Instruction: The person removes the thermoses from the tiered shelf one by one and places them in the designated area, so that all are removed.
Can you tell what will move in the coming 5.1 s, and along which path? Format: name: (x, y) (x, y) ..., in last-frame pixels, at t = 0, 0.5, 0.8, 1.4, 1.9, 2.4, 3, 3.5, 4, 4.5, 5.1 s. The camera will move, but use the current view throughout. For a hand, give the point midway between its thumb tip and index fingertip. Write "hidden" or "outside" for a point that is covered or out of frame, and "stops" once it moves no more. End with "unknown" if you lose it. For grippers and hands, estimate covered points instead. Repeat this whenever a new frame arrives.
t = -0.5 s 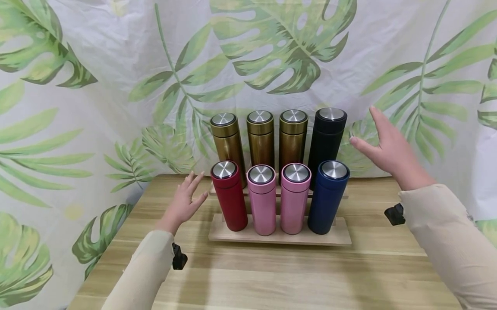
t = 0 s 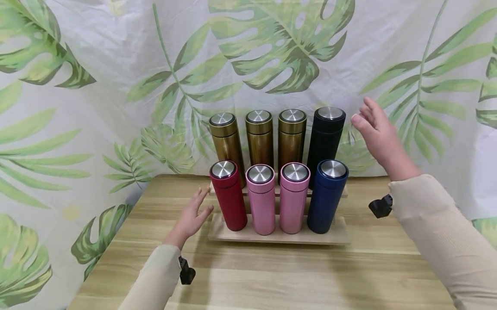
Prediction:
black thermos: (325, 139) (325, 139) (325, 139) (323, 142) (322, 141) (327, 137) (342, 130) (363, 134) (378, 143) (381, 154) (383, 165)
left hand: (203, 195) (205, 204) (211, 212) (211, 219) stops
right hand: (348, 106) (337, 105) (331, 107) (319, 115) (317, 113) (322, 106) (339, 95) (365, 92) (382, 102) (385, 116) (388, 132)

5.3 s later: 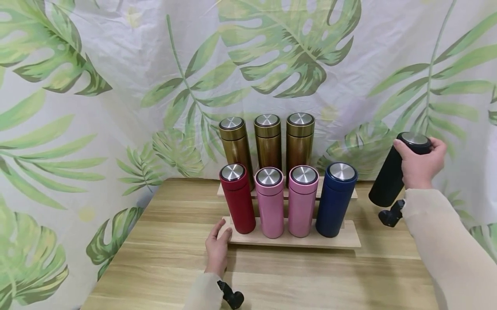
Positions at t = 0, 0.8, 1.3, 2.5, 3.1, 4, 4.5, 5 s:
black thermos: (394, 171) (395, 181) (395, 183) (400, 187) (411, 174) stops
right hand: (398, 139) (402, 153) (400, 156) (403, 158) (411, 132) (368, 102) (330, 105) (307, 110)

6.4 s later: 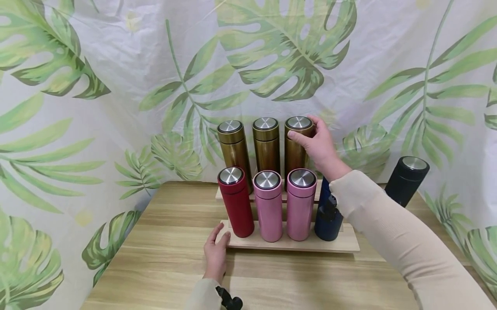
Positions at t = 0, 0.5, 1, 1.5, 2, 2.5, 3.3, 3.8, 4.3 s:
gold thermos: (297, 148) (304, 144) (316, 142) (339, 140) (367, 148) (389, 159) (416, 192) (420, 208) (419, 213)
right hand: (288, 125) (296, 119) (309, 112) (332, 109) (363, 111) (389, 121) (423, 157) (431, 176) (430, 183)

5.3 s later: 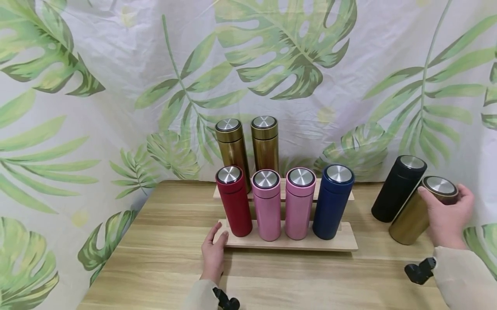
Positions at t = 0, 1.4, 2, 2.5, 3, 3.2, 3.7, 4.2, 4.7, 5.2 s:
right hand: (427, 185) (397, 132) (344, 118) (302, 121) (270, 122) (264, 122) (257, 124) (255, 126) (257, 125) (265, 118)

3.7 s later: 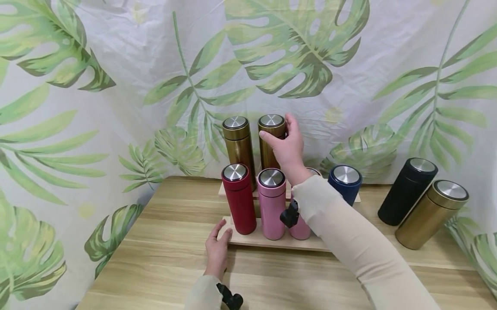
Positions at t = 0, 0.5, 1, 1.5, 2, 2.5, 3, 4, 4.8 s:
gold thermos: (269, 147) (269, 148) (270, 147) (279, 144) (291, 142) (309, 139) (337, 142) (384, 159) (387, 176)
right hand: (265, 123) (262, 124) (264, 123) (272, 116) (286, 111) (306, 107) (335, 106) (382, 121) (385, 142)

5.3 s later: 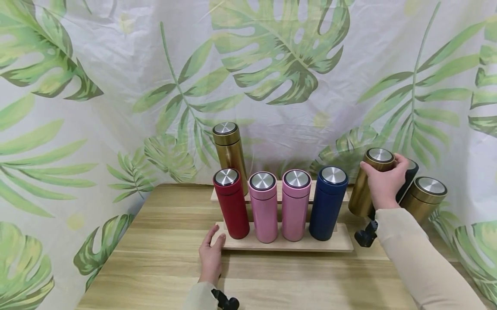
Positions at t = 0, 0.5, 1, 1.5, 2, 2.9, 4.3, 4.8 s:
gold thermos: (365, 185) (362, 193) (359, 196) (359, 194) (363, 184) stops
right hand: (367, 156) (362, 165) (361, 169) (361, 169) (367, 142) (306, 113) (229, 131) (220, 136)

